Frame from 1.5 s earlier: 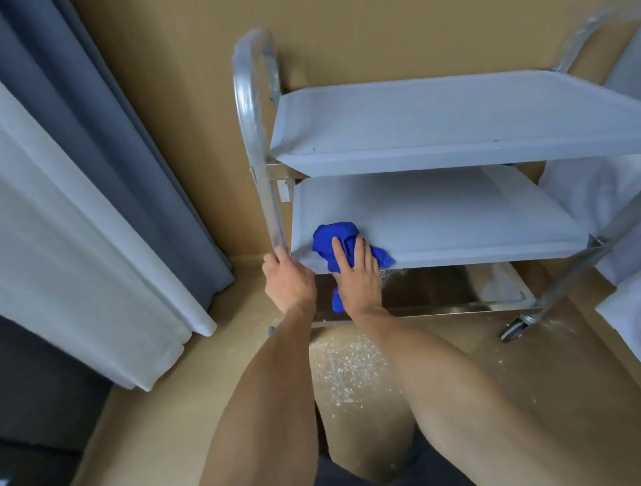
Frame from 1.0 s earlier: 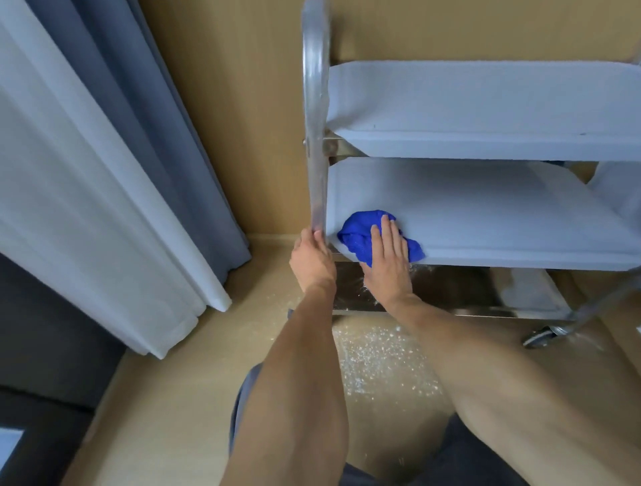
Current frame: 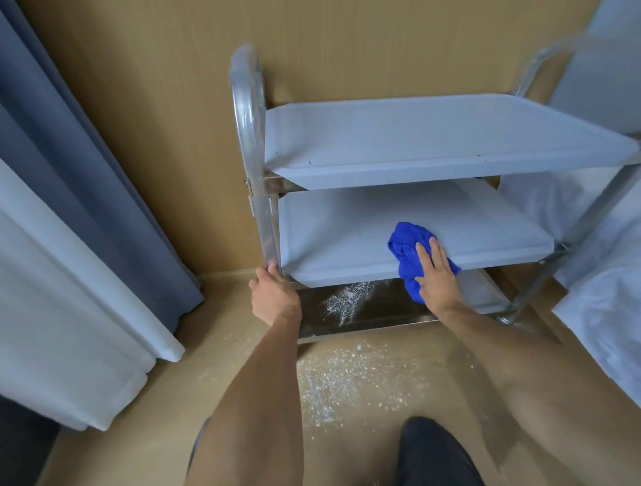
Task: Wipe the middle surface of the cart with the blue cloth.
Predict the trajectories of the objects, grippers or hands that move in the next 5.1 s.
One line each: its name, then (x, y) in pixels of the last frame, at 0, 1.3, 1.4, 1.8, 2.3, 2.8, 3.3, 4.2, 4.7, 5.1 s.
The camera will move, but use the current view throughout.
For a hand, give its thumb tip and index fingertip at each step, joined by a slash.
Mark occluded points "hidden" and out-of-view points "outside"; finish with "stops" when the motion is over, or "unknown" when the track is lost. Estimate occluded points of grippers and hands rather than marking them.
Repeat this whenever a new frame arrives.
blue cloth: (415, 255) (455, 241) (404, 237) (350, 242) (415, 230) (406, 237) (489, 225) (483, 229) (493, 233) (391, 263)
left hand: (265, 267)/(269, 278) (282, 263)/(275, 273) (279, 262)/(272, 273) (278, 268)/(266, 276) (334, 276)/(322, 272) (358, 261)/(352, 257) (363, 255)/(352, 252) (374, 256)/(375, 249) (374, 256)/(379, 252) (337, 297)/(335, 293)
right hand: (420, 278)/(423, 243) (423, 248)/(436, 236) (377, 248)/(385, 235) (347, 266)/(346, 243) (419, 251)/(418, 226) (389, 255)/(397, 235) (488, 245)/(491, 225) (486, 249)/(492, 231) (480, 257)/(485, 240) (388, 301)/(389, 275)

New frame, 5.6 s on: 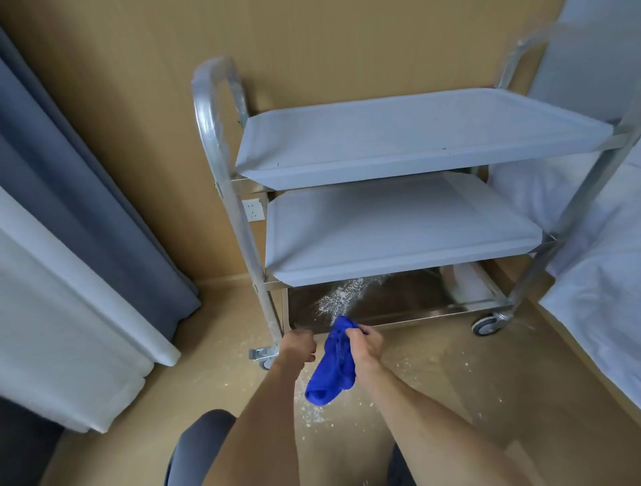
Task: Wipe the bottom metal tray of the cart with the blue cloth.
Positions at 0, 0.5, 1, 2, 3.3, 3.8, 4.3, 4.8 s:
blue cloth: (334, 365) (321, 303) (299, 315) (293, 315) (482, 290) (387, 299) (459, 292) (465, 290)
left hand: (309, 341)/(316, 340) (266, 320)/(263, 328) (272, 306)/(267, 317) (275, 310)/(267, 318) (338, 315)/(315, 313) (335, 314)/(312, 312) (337, 315)/(314, 313) (368, 315)/(354, 301)
right hand: (343, 333)/(345, 328) (319, 321)/(320, 301) (283, 339)/(288, 308) (277, 334)/(278, 317) (468, 290)/(484, 283) (381, 310)/(384, 291) (445, 292)/(459, 287) (455, 294)/(468, 282)

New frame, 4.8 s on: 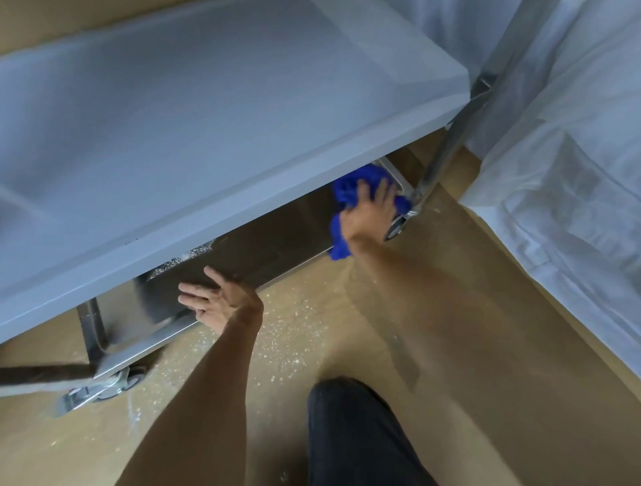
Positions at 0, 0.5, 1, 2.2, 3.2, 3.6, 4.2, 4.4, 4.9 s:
blue cloth: (361, 198) (267, 248) (374, 201) (190, 294) (179, 300) (289, 234) (107, 330) (223, 267) (121, 306)
left hand: (229, 283)/(200, 268) (233, 283)/(207, 268) (232, 279)/(212, 266) (104, 394)/(64, 407) (41, 370)/(48, 388) (46, 370)/(50, 386) (50, 367)/(52, 386) stops
right hand: (349, 209)/(364, 184) (268, 270)/(265, 244) (358, 220)/(371, 203) (199, 315)/(191, 285) (182, 327)/(179, 296) (281, 254)/(290, 228) (105, 357)/(94, 341) (230, 283)/(224, 255) (116, 331)/(101, 298)

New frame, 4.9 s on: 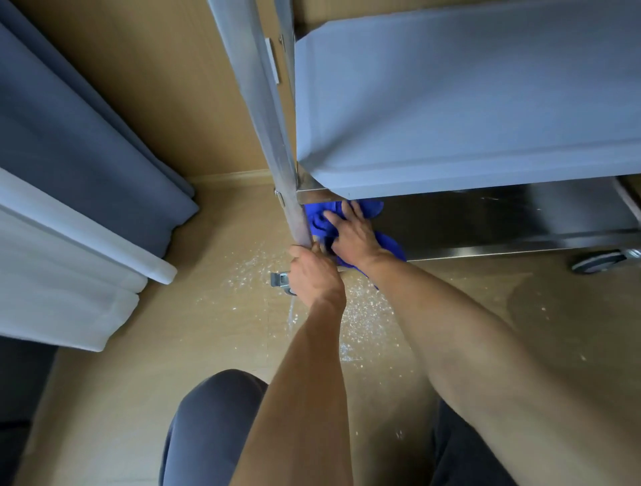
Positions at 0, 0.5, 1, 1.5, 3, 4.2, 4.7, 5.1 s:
blue cloth: (340, 224) (339, 234) (392, 238) (399, 229) (472, 216) (404, 226) (548, 215) (371, 226)
left hand: (311, 242)/(301, 254) (311, 243)/(304, 256) (314, 243)/(305, 255) (311, 243)/(303, 256) (408, 253)/(383, 242) (385, 251)/(379, 249) (356, 261)/(341, 258) (290, 256)/(292, 264)
right hand: (332, 241)/(329, 213) (334, 256)/(327, 232) (401, 263)/(392, 239) (387, 243)/(387, 217) (456, 239)/(456, 224) (406, 260)/(406, 232) (524, 227)/(545, 207) (366, 254)/(364, 223)

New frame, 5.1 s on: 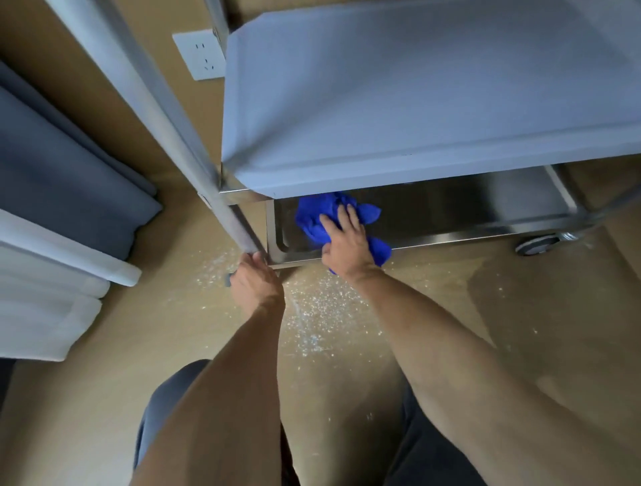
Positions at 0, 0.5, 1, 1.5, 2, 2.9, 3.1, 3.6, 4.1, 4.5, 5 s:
blue cloth: (333, 220) (323, 301) (340, 292) (337, 259) (320, 246) (344, 230) (446, 227) (321, 229) (475, 215) (487, 219) (564, 211)
left hand: (250, 255)/(254, 262) (273, 257)/(272, 263) (323, 254)/(307, 256) (325, 240)/(336, 232) (226, 236)/(207, 234) (242, 214)/(228, 230) (274, 251)/(258, 258) (294, 267)/(285, 261) (309, 269)/(294, 270) (443, 238)/(427, 231) (399, 270)/(392, 257)
right hand: (329, 248)/(326, 218) (328, 281)/(335, 280) (342, 274)/(340, 278) (327, 254)/(330, 250) (358, 228)/(360, 200) (326, 236)/(329, 215) (429, 221)/(442, 205) (298, 234)/(297, 213) (460, 209)/(470, 191) (469, 216)/(480, 195) (550, 206)/(574, 190)

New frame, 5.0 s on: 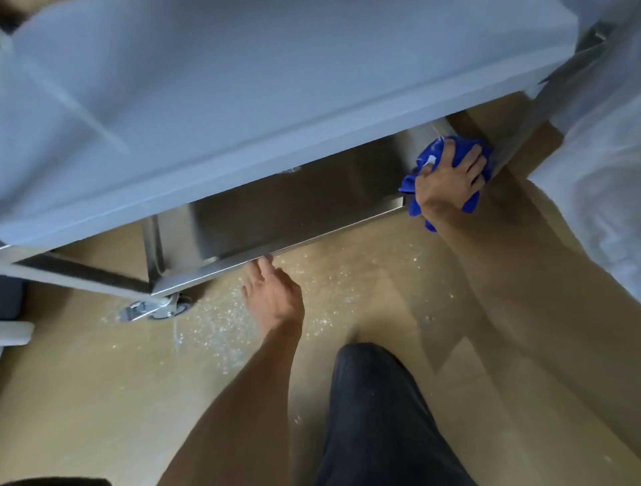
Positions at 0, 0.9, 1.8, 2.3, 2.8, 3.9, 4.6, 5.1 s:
blue cloth: (446, 172) (153, 323) (229, 405) hidden hidden hidden hidden hidden
three-tier metal cart: (280, 100) (280, 100) (280, 100) (280, 100) (280, 100) (280, 100) (360, 56) (322, 125)
left hand: (277, 276)/(270, 262) (105, 326)/(100, 314) (157, 315)/(165, 304) unknown
right hand: (430, 169)/(452, 147) (171, 343)/(139, 318) (251, 320)/(273, 314) unknown

